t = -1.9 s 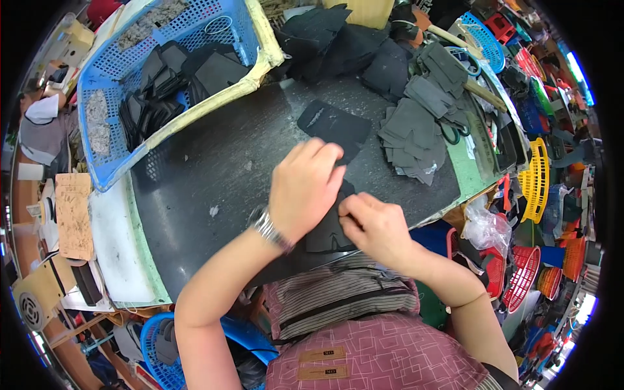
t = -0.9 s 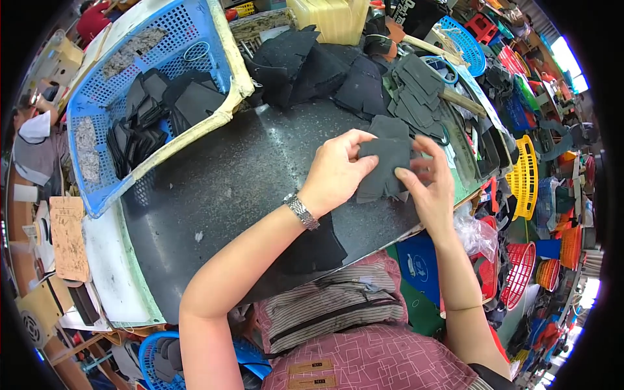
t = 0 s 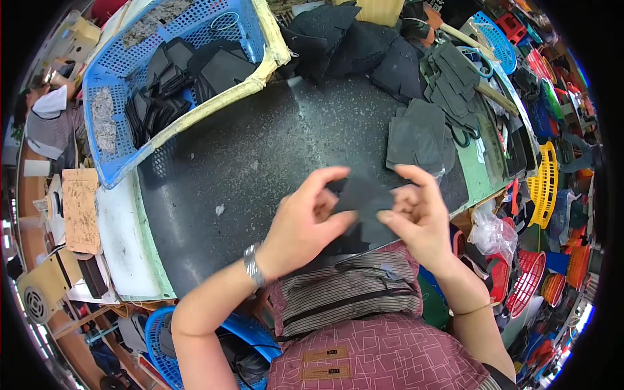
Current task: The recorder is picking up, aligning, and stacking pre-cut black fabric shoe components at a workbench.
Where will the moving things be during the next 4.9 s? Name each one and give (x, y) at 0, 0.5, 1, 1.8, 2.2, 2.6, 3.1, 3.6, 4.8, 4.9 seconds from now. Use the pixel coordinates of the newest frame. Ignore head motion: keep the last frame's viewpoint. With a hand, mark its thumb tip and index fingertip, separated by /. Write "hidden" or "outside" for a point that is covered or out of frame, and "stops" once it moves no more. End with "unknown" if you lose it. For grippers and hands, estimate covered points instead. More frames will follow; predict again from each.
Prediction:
grey notched fabric piece: (363, 205) (335, 224) (340, 223) hidden hidden hidden hidden hidden hidden hidden
bunch of black fabric pieces: (320, 37) (320, 37) (323, 29) (327, 86) stops
black fabric piece: hidden hidden hidden (330, 195) (353, 221) (353, 221) (353, 221) (327, 191) (338, 218) (346, 226)
grey notched fabric piece: hidden hidden hidden (403, 145) (406, 145) (410, 147) (448, 185) (346, 294) (329, 292) (327, 292)
left hand: (347, 213)/(341, 168) (323, 238)/(303, 186) (297, 48)/(300, 29) (349, 249)/(356, 239) (351, 240)/(360, 207) (393, 122)/(414, 104) (388, 129)/(405, 130) (351, 224)/(350, 221) (308, 209)/(320, 194) (336, 222)/(345, 214)
right hand: (382, 215)/(396, 165) (354, 224)/(355, 179) (328, 10)/(346, 10) (390, 93)/(395, 71) (415, 153)/(422, 119) (416, 146)/(417, 124) (458, 168)/(463, 172) (348, 284)/(349, 279) (335, 280)/(334, 275) (334, 283)/(332, 279)

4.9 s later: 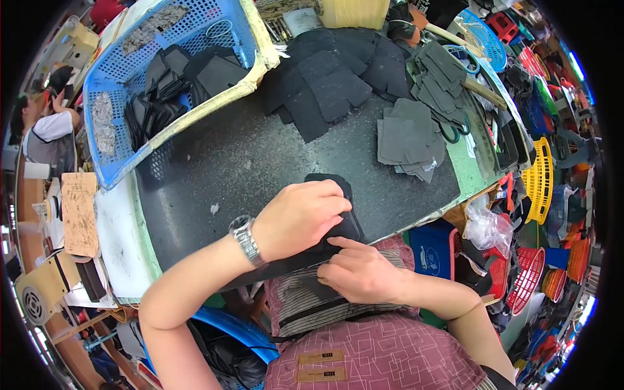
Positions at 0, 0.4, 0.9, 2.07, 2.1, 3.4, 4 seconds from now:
black fabric piece: (338, 219) (317, 185) (328, 210) (336, 185) (336, 185) hidden hidden
grey notched fabric piece: (322, 287) (329, 288) (328, 285) (324, 216) (324, 216) hidden hidden
black fabric piece: hidden hidden hidden (341, 92) (341, 92) (323, 208) (330, 216)
left hand: (330, 217)/(338, 209) (348, 228)/(350, 223) (247, 140)/(242, 141) (323, 159)/(323, 130) (333, 138)/(337, 113) (310, 239)/(317, 216) (313, 199)/(318, 191)
right hand: (329, 278)/(327, 274) (334, 281)/(329, 276) (327, 274)/(328, 266) (361, 155)/(365, 140) (366, 130)/(370, 118) (343, 242)/(332, 224) (346, 268)/(330, 247)

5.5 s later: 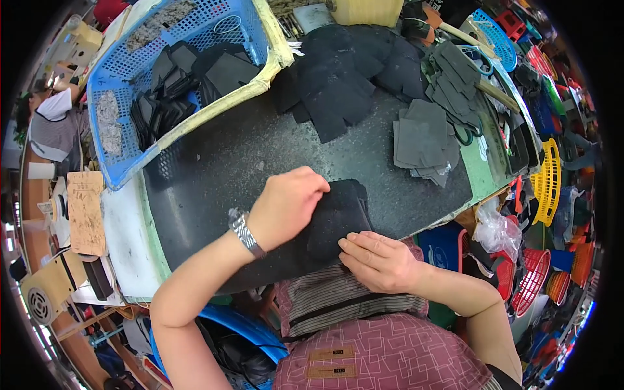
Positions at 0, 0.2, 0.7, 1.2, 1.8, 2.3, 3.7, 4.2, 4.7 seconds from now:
grey notched fabric piece: hidden hidden (419, 143) (419, 143) (415, 144) (422, 141) (333, 226) hidden hidden
stack of black and grey fabric pieces: (338, 222) (338, 222) (338, 222) (338, 222) (338, 222) (338, 222) (338, 222) (327, 272) (178, 74)
left hand: (327, 206)/(328, 189) (324, 196)/(329, 188) (295, 217)/(297, 173) (337, 179)/(326, 179) (395, 131)/(395, 128) (400, 129)/(399, 127) (314, 236)/(302, 197) (327, 283)/(346, 271) (192, 75)/(181, 47)
right hand: (357, 266)/(347, 255) (356, 267)/(347, 255) (359, 268)/(348, 256) (383, 240)/(378, 229) (422, 140)/(433, 123) (431, 135)/(439, 128) (348, 223)/(347, 181) (325, 236)/(333, 236) (369, 102)/(344, 84)

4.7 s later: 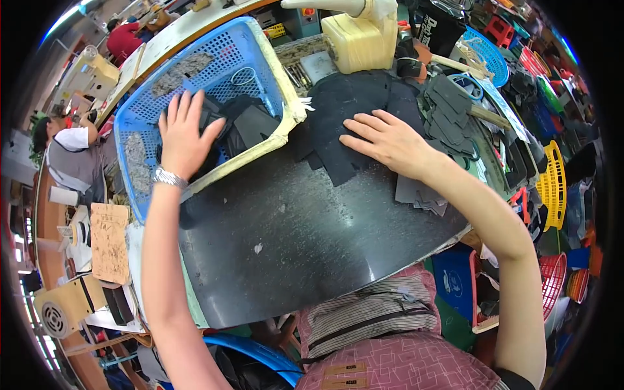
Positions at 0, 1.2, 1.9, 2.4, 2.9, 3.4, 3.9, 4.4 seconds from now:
stack of black and grey fabric pieces: (203, 122) (202, 146) stops
black fabric piece: (346, 148) (341, 217) (341, 217) (341, 217) hidden hidden hidden hidden
grey notched fabric piece: hidden (423, 170) (343, 245) (341, 245) hidden hidden hidden hidden
black fabric piece: hidden hidden (341, 162) (346, 159) (346, 240) (340, 217) stops
grey notched fabric piece: hidden hidden hidden hidden hidden (437, 180) (405, 202) (346, 247)
left hand: (217, 124)/(205, 98) (404, 160)/(398, 160) (327, 250)/(312, 217) (336, 178)/(338, 166) (343, 279)/(346, 261) (427, 188)/(429, 143) (375, 177)/(382, 183) (331, 241)/(322, 214)
right hand: (374, 144)/(351, 130) (435, 178)/(436, 150) (359, 245)/(360, 208) (368, 215)/(368, 197) (417, 154)/(425, 138) (446, 169)/(453, 163) (428, 182)/(431, 178) (359, 246)/(363, 206)

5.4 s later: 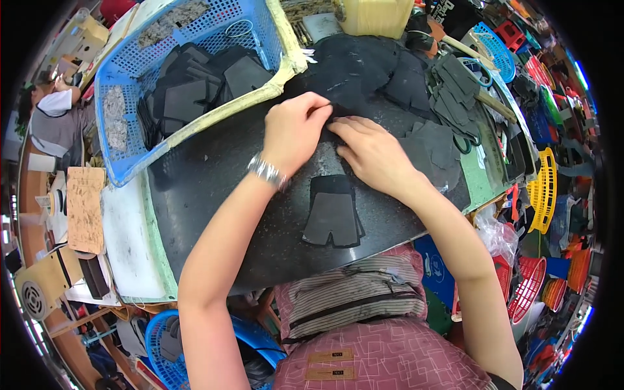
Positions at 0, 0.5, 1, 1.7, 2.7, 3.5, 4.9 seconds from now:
black fabric piece: (341, 104) (331, 187) (331, 187) (331, 187) hidden hidden hidden
grey notched fabric piece: hidden (410, 171) (336, 222) (334, 221) hidden hidden hidden
black fabric piece: hidden (342, 112) (342, 112) (348, 109) (342, 226) stops
grey notched fabric piece: hidden hidden hidden hidden (432, 142) (433, 149) (373, 201)
left hand: (329, 116)/(326, 110) (318, 246)/(322, 225) (315, 234)/(298, 190) (339, 128)/(338, 119) (385, 217)/(391, 191) (421, 177)/(419, 112) (353, 211)/(353, 205)
right hand: (345, 146)/(343, 131) (421, 151)/(429, 138) (349, 212)/(344, 181) (363, 163)/(364, 149) (427, 144)/(445, 128) (452, 132)/(456, 122) (384, 201)/(381, 166)

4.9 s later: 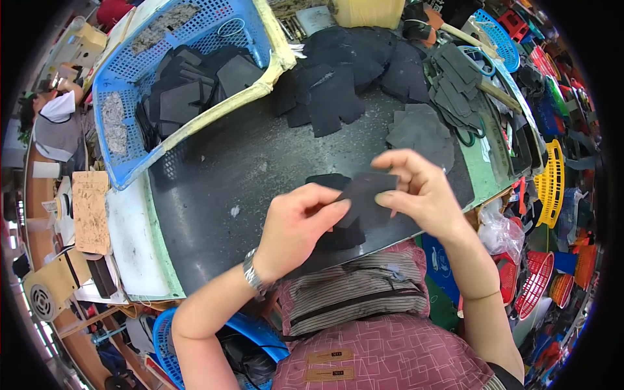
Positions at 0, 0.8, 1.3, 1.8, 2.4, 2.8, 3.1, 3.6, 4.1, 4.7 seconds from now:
bunch of black fabric pieces: (320, 93) (320, 93) (320, 93) (320, 93) (320, 93) (320, 93) (320, 93) (308, 111) (303, 137) (303, 137)
grey notched fabric piece: (367, 199) (331, 219) hidden hidden hidden hidden hidden hidden hidden hidden
black fabric piece: (334, 105) (329, 100) (329, 212) (323, 188) (323, 188) (323, 188) (323, 188) hidden hidden hidden
grey notched fabric piece: hidden hidden hidden (431, 166) (369, 193) (332, 225) (332, 226) (332, 226) (332, 226) hidden
black fabric piece: hidden hidden hidden hidden hidden hidden hidden hidden (301, 106) (337, 243)
left hand: (346, 210)/(346, 203) (327, 141)/(328, 122) (319, 262)/(323, 253) (413, 167)/(414, 161) (345, 222)/(353, 195) (313, 232)/(296, 188) (314, 175)/(310, 141) (317, 159)/(329, 121) (287, 114)/(293, 134) (398, 172)/(401, 160)
right hand: (378, 199)/(375, 161) (356, 177)/(358, 151) (383, 97)/(379, 78) (439, 154)/(441, 139) (376, 192)/(371, 194) (346, 224)/(347, 188) (348, 161)/(351, 128) (345, 119)/(357, 83) (320, 168)/(315, 148) (422, 182)/(422, 168)

